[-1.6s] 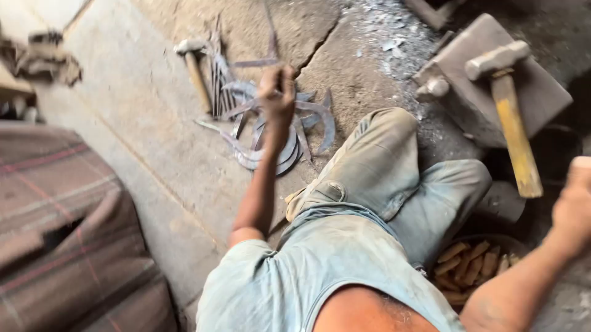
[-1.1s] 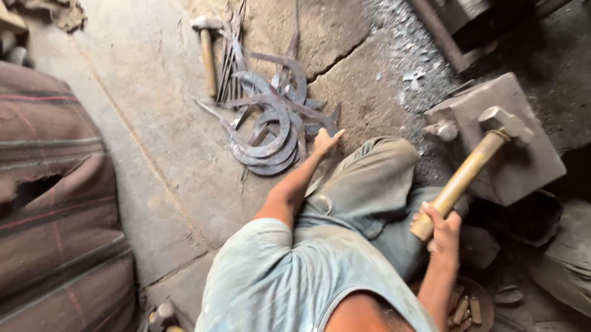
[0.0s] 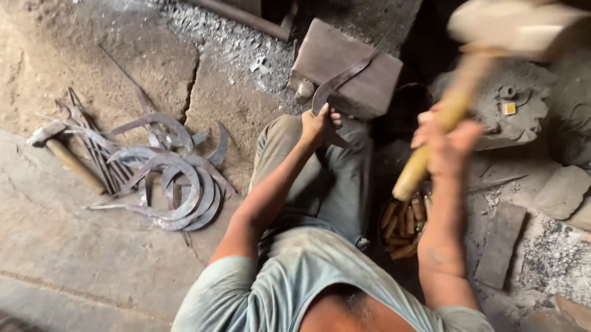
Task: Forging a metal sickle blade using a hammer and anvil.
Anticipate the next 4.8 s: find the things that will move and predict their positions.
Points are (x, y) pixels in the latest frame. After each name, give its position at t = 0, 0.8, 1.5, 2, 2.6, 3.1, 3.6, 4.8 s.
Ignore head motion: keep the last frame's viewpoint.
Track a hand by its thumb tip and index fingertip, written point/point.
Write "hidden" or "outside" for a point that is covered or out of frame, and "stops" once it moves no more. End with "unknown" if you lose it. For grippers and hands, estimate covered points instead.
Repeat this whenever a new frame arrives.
large hammer with yellow wooden handle: (459, 92) (531, 42) (389, 107) outside (530, 10) (399, 72) (366, 102) (470, 63)
curved metal sickle blade: (328, 89) (305, 90) (337, 78) (344, 82) (340, 80) (341, 71) (301, 90) (324, 118)
left hand: (328, 103)/(333, 110) (304, 103)/(307, 111) (318, 93)/(325, 78) (318, 112)/(337, 91) (313, 112)/(332, 92) (305, 112)/(330, 89) (286, 96)/(293, 87) (297, 153)/(297, 142)
right hand: (427, 115)/(432, 110) (499, 28)/(524, 29) (374, 120)/(382, 117) (553, 49)/(557, 45) (476, 20)/(483, 25) (376, 97)/(381, 105) (352, 116)/(358, 116) (429, 72)/(429, 84)

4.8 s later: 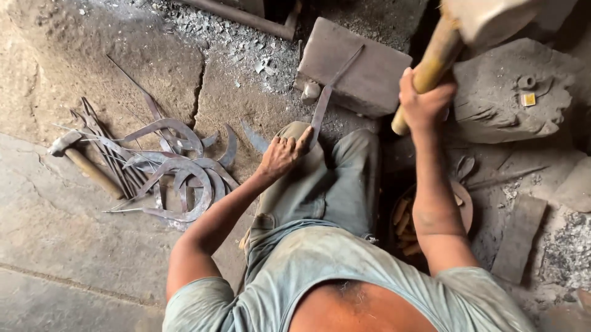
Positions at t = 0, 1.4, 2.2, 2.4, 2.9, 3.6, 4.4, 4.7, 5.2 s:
large hammer with yellow wooden handle: (438, 57) (394, 112) (383, 107) (386, 92) (381, 97) stops
curved metal sickle blade: (318, 118) (289, 118) (290, 117) (281, 111) (278, 93) (284, 97) (306, 144) (295, 147) (290, 152)
short wooden sickle handle: hidden hidden hidden hidden hidden (440, 193) (461, 48) (463, 41) (441, 38)
left hand: (294, 153)/(295, 142) (276, 134)/(273, 134) (278, 132)/(277, 132) (277, 120)/(278, 127) (268, 103)/(280, 109) (269, 110)/(285, 111) (277, 158)/(289, 156) (266, 165)/(279, 162) (260, 173)/(274, 167)
right hand: (407, 69)/(408, 80) (368, 123)/(378, 124) (378, 113)/(381, 116) (378, 104)/(384, 105) (410, 115)/(415, 123) (452, 182)/(447, 184) (503, 14)/(489, 26) outside/(492, 13) outside/(475, 5)

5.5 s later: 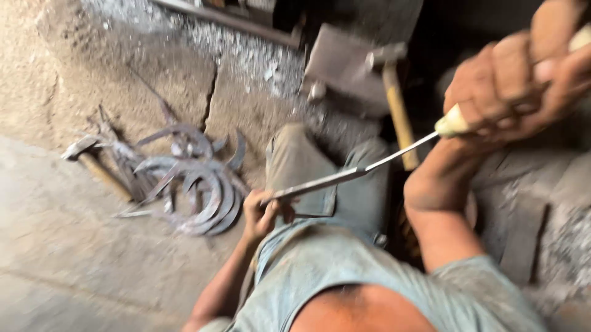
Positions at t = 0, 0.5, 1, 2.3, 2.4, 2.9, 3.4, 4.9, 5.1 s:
large hammer with yellow wooden handle: (395, 100) (395, 100) (395, 100) (368, 125) (378, 135) (394, 159) (393, 161) (404, 133) (489, 122)
curved metal sickle blade: (314, 185) (330, 167) (318, 145) (342, 111) (345, 111) hidden hidden hidden hidden
short wooden sickle handle: (503, 92) (485, 79) (438, 103) (324, 106) (330, 102) (337, 102) (335, 105) (336, 111) (336, 115)
left hand: (278, 198)/(292, 200) (301, 185)/(310, 184) (297, 153)/(306, 146) (346, 114)/(326, 116) (344, 112)/(333, 114) (350, 113)/(344, 113) (354, 116)/(349, 112) (346, 118)/(348, 112) (350, 120)/(343, 117)
right hand: (585, 58)/(541, 86) (535, 53)/(517, 68) (438, 94)/(432, 96) (360, 98)/(361, 108) (363, 120)/(369, 114) (371, 151)/(373, 140) (372, 157)/(380, 162) (383, 135)/(392, 135) (426, 118)/(439, 101)

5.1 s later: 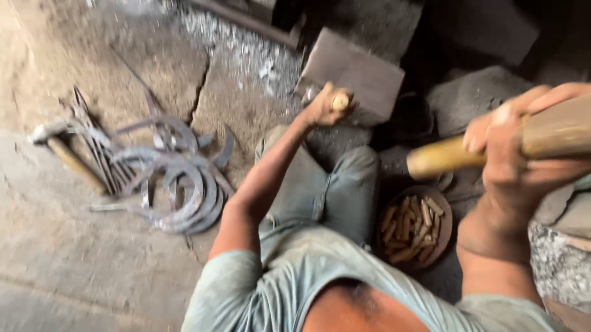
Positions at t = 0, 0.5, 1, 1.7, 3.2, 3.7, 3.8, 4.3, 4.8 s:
large hammer with yellow wooden handle: (536, 136) (456, 129) (409, 132) (365, 135) (366, 123) stops
curved metal sickle blade: hidden hidden hidden hidden hidden (333, 130) (326, 128) (327, 127) (319, 156)
short wooden sickle handle: (340, 102) (336, 103) (327, 102) (304, 99) (345, 59) (335, 54) (327, 52) (340, 50) (327, 80)
grey metal chisel: hidden hidden hidden hidden hidden hidden (384, 173) (446, 154) (430, 164)
left hand: (354, 109)/(346, 105) (350, 106)/(340, 105) (343, 105)/(336, 107) (318, 107)/(317, 103) (333, 59)/(329, 70) (330, 49)/(329, 48) (326, 49)/(323, 50) (339, 49)/(336, 60) (328, 81)/(327, 79)
right hand: (462, 123)/(478, 107) (426, 136)/(432, 126) (386, 138)/(392, 135) (350, 120)/(359, 117) (353, 152)/(352, 152) (368, 168)/(367, 170) (389, 170)/(383, 170) (455, 153)/(463, 156) (439, 154)/(451, 157)

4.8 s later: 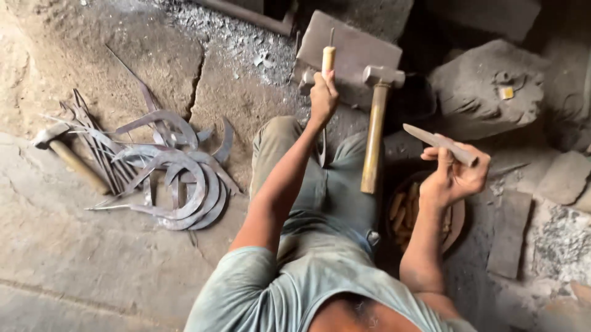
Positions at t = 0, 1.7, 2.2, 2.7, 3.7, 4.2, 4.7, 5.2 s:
large hammer with yellow wooden handle: (377, 122) (377, 122) (377, 122) (377, 122) (416, 95) (364, 95) (368, 86) (380, 107)
curved metal sickle blade: (323, 143) (328, 139) (330, 131) stops
short wooden sickle handle: (328, 63) (323, 70) (326, 64) (325, 77) stops
grey metal chisel: (440, 145) (345, 42) (344, 35) (336, 36) hidden hidden (320, 47) hidden
left hand: (330, 64)/(329, 62) (331, 75)/(320, 83) (334, 75)/(323, 83) (328, 46)/(327, 31) unknown
right hand: (449, 134)/(463, 137) (342, 36)/(344, 38) (350, 27)/(352, 32) (333, 42)/(336, 36) (398, 91)/(401, 92) (353, 101)/(358, 105) (356, 86)/(360, 88) (366, 101)/(373, 102)

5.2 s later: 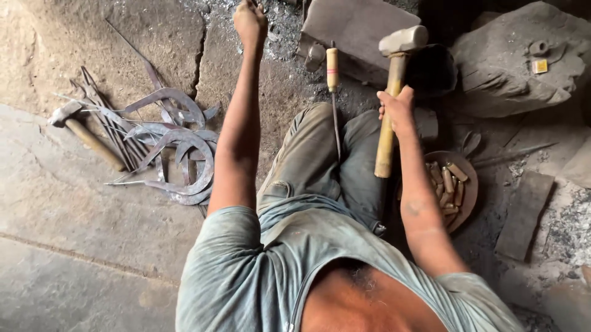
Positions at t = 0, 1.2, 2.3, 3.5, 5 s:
large hammer with yellow wooden handle: (392, 97) (389, 48) (560, 102) (388, 67) (388, 63)
short wooden sickle handle: (332, 69) (342, 37) (356, 12) (300, 26) (342, 43)
left hand: (258, 8)/(258, 9) (345, 45)/(340, 57) (379, 8)/(364, 21) (331, 25)/(321, 27) (337, 61)/(333, 71)
right hand: (377, 90)/(385, 91) (396, 31)/(382, 49) outside (382, 74)/(384, 73) (371, 54)/(376, 54)

